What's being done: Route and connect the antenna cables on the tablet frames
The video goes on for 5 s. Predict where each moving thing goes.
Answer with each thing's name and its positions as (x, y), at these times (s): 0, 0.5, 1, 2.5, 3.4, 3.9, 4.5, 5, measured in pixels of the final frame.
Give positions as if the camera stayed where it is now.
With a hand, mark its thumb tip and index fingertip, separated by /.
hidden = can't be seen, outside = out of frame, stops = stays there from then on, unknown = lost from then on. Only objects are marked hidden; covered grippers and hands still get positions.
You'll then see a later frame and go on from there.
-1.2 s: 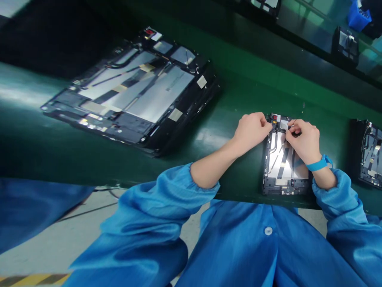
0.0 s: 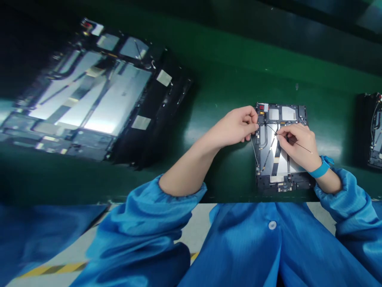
left hand: (257, 128)/(255, 124) (257, 119)/(255, 122) (257, 114)/(259, 118) (292, 120)/(292, 125) (292, 115)/(293, 119) (293, 116)/(294, 119) (243, 138)/(251, 136) (256, 147)/(265, 142)
right hand: (280, 135)/(275, 137) (282, 137)/(275, 135) (295, 122)/(292, 117) (305, 127)/(309, 121) (299, 122)/(304, 115) (301, 123)/(306, 116) (290, 123)/(291, 115) (263, 156)/(264, 158)

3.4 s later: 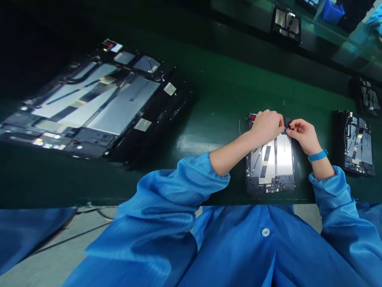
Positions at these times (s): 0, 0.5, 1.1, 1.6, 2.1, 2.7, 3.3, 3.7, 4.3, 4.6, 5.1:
left hand: (280, 126)/(281, 129) (280, 127)/(281, 129) (234, 145)/(242, 144) (247, 151)/(255, 147) (249, 167)/(247, 146) (249, 157)/(242, 139) (247, 154)/(241, 137) (248, 147)/(242, 131) stops
right hand: (285, 132)/(290, 127) (287, 133)/(291, 127) (277, 132)/(277, 125) (253, 160)/(253, 161) (252, 146)/(250, 150) (252, 140)/(246, 145) (252, 134)/(247, 137) (250, 133)/(245, 136) stops

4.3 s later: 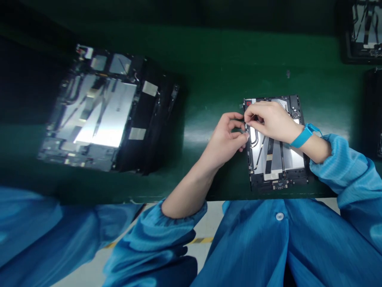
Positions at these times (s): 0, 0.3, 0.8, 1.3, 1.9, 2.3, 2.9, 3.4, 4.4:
black tablet frame with silver panel and antenna cables: (276, 143) (276, 143) (276, 143) (276, 143) (276, 143) (276, 143) (277, 144) (259, 143) (259, 144)
black tablet frame with silver panel and antenna cables: (364, 30) (364, 30) (364, 30) (364, 30) (364, 30) (364, 30) (364, 30) (364, 30) outside
left hand: (250, 138)/(241, 119) (250, 139)/(241, 119) (248, 139)/(241, 121) (247, 126)/(240, 109) (250, 120)/(243, 108) (256, 118)/(243, 108) (257, 139)/(257, 128) (244, 134)/(234, 110) (246, 134)/(238, 109)
right hand: (251, 121)/(246, 125) (251, 121)/(247, 125) (251, 119)/(247, 122) (258, 116)/(250, 113) (259, 113)/(252, 110) (259, 113)/(252, 110) (295, 136)/(303, 109) (281, 130)/(284, 107) (325, 10)/(321, 14)

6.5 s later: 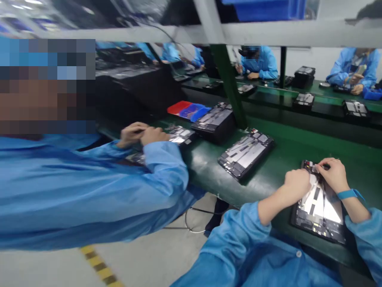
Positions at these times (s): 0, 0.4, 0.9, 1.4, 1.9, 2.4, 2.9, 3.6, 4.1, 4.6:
black tablet frame with silver panel and antenna cables: (319, 203) (319, 203) (319, 203) (319, 203) (319, 203) (319, 203) (319, 203) (319, 203) (319, 203) (315, 193)
left hand: (304, 181)/(302, 178) (292, 177)/(293, 173) (301, 174)/(301, 171) (299, 175)/(300, 171) (300, 175)/(300, 171) (300, 175)/(299, 171) (298, 172)/(298, 172) (299, 170)/(300, 170) (309, 178)/(307, 178) (311, 184)/(312, 183)
right hand: (315, 164)/(316, 166) (315, 171)/(315, 172) (316, 178)/(316, 181) (315, 179)/(315, 182) (315, 179)/(314, 182) (315, 179)/(313, 181) (315, 181)/(312, 179) (315, 180)/(312, 178) (330, 175)/(329, 173) (331, 183)/(333, 181)

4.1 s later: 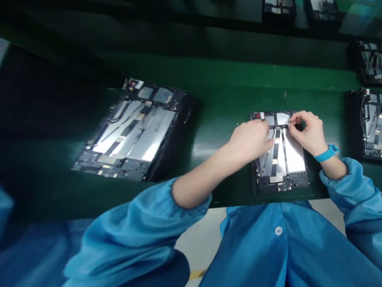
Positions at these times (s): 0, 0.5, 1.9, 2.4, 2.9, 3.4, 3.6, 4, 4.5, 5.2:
left hand: (268, 136)/(266, 136) (272, 141)/(273, 139) (287, 125)/(289, 128) (292, 125)/(296, 126) (288, 122)/(290, 125) (289, 122)/(291, 125) (289, 121)/(291, 125) (289, 121)/(291, 125) (237, 144)/(245, 139) (241, 147)/(244, 153)
right hand: (292, 124)/(290, 122) (294, 133)/(295, 131) (299, 128)/(304, 122) (299, 123)/(307, 119) (294, 126)/(297, 121) (293, 126)/(298, 121) (294, 126)/(299, 121) (294, 126)/(299, 121) (294, 119)/(295, 112) (254, 155)/(248, 148)

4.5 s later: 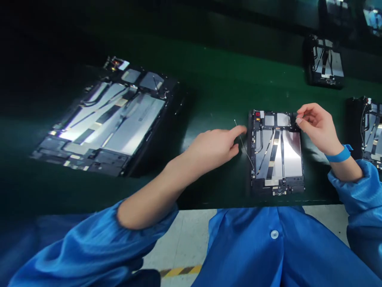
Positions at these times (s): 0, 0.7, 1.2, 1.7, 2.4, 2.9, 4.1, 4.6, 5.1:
left hand: (232, 144)/(240, 138) (236, 148)/(239, 153) (253, 166)/(248, 144) (252, 160)/(244, 142) (252, 154)/(246, 140) (252, 154)/(247, 141) (251, 144)/(242, 143) stops
right hand: (294, 122)/(296, 116) (250, 157)/(244, 149) (258, 149)/(256, 154) (257, 140)/(254, 145) (256, 139)/(255, 145) (257, 139)/(255, 144) (257, 132)/(256, 135) stops

